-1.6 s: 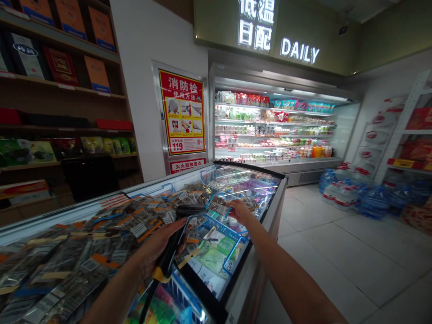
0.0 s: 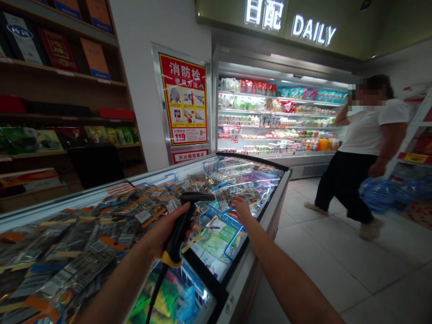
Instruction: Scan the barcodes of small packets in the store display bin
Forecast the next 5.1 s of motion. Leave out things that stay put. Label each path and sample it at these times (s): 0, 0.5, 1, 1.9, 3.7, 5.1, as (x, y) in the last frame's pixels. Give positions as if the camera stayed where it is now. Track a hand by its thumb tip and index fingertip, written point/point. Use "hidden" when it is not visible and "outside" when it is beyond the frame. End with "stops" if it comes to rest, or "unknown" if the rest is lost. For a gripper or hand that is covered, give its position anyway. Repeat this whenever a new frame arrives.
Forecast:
black and yellow barcode scanner: (182, 223) (182, 223) (176, 228) (125, 243) (183, 232) hidden
clear snack packet with barcode: (226, 200) (228, 200) (251, 197) (255, 201) stops
left hand: (191, 205)/(195, 216) (190, 205)/(195, 216) (189, 210)/(192, 219) (140, 218)/(142, 233) (196, 214)/(196, 227) unknown
right hand: (231, 205)/(229, 199) (233, 204)/(233, 199) (256, 193)/(257, 190) (195, 212)/(194, 204) unknown

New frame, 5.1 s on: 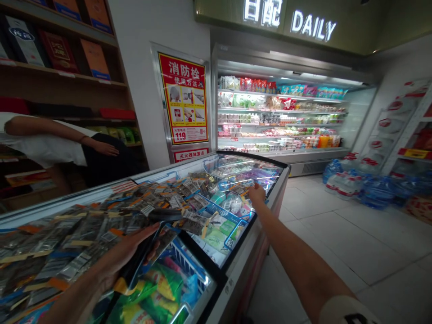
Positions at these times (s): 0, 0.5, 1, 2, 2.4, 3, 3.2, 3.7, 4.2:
black and yellow barcode scanner: hidden hidden (139, 239) (198, 214) (197, 215) (182, 219) (160, 227) (151, 234) (147, 235)
clear snack packet with cream edges: (195, 223) (188, 223) (208, 208) (234, 189) (233, 191) (236, 192) (237, 190) (238, 193) (235, 196)

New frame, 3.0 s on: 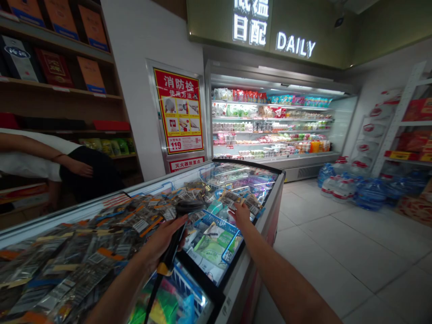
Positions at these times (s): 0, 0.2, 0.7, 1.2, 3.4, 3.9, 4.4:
black and yellow barcode scanner: (175, 234) (153, 244) (142, 253) (138, 253) (159, 248) (165, 247) (171, 246)
clear snack packet with blue edges: (194, 216) (194, 216) (194, 216) (182, 224) (228, 204) stops
left hand: (189, 215)/(188, 227) (170, 221)/(169, 234) (159, 230)/(157, 247) (156, 230)/(153, 249) (173, 225)/(174, 241) (179, 224)/(178, 240) (186, 226)/(187, 239)
right hand: (234, 203)/(237, 201) (237, 201)/(240, 199) (242, 199)/(242, 194) (197, 223)/(193, 221) (236, 201)/(231, 202) (238, 201)/(235, 202) (238, 201)/(235, 202)

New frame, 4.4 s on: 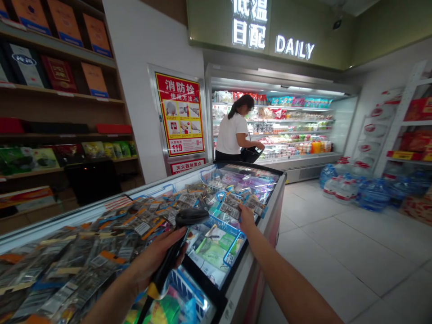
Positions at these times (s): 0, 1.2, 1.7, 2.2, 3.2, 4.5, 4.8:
black and yellow barcode scanner: (173, 249) hidden (170, 245) (171, 240) (179, 245) stops

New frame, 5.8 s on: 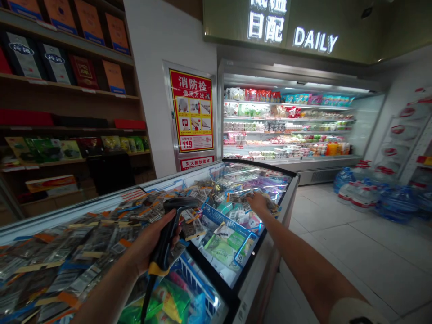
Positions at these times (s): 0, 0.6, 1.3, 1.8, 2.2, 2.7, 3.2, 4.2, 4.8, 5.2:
black and yellow barcode scanner: (169, 232) (150, 243) (158, 246) (176, 249) (181, 241) (189, 232) (189, 232) (185, 232) (168, 232) (145, 248)
dark snack packet with cream edges: (190, 229) (189, 230) (204, 224) (230, 209) (234, 210) (235, 209) (241, 205) (244, 203) (249, 202) (244, 210)
left hand: (177, 212)/(179, 224) (162, 221)/(167, 231) (174, 225)/(175, 239) (190, 226)/(189, 240) (193, 218)/(197, 229) (200, 214)/(202, 224) (200, 213)/(203, 223) (196, 212)/(200, 224) (179, 212)/(180, 227) (162, 224)/(162, 238)
right hand: (249, 198)/(249, 196) (196, 236)/(194, 229) (201, 233)/(209, 220) (233, 205)/(233, 203) (238, 206)/(239, 202) (236, 211)/(239, 203) (244, 203)/(242, 205) (240, 211)/(239, 207) (247, 207)/(245, 201) (250, 204)/(250, 197)

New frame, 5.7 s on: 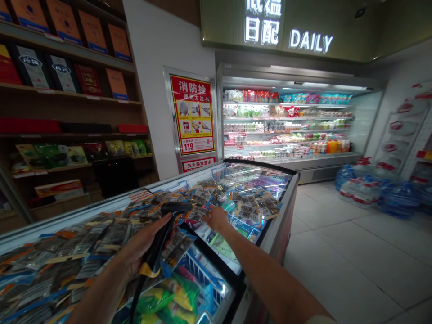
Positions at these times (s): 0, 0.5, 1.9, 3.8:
black and yellow barcode scanner: (161, 236) (180, 233) (194, 225) (180, 227)
dark snack packet with orange edges: (198, 215) (222, 204) (238, 202) (245, 194)
left hand: (173, 215)/(175, 229) (192, 213)/(192, 226) (202, 207)/(207, 217) (191, 208)/(191, 220)
right hand: (203, 217)/(206, 211) (227, 205)/(226, 205) (242, 203)/(242, 201) (243, 198)/(246, 192)

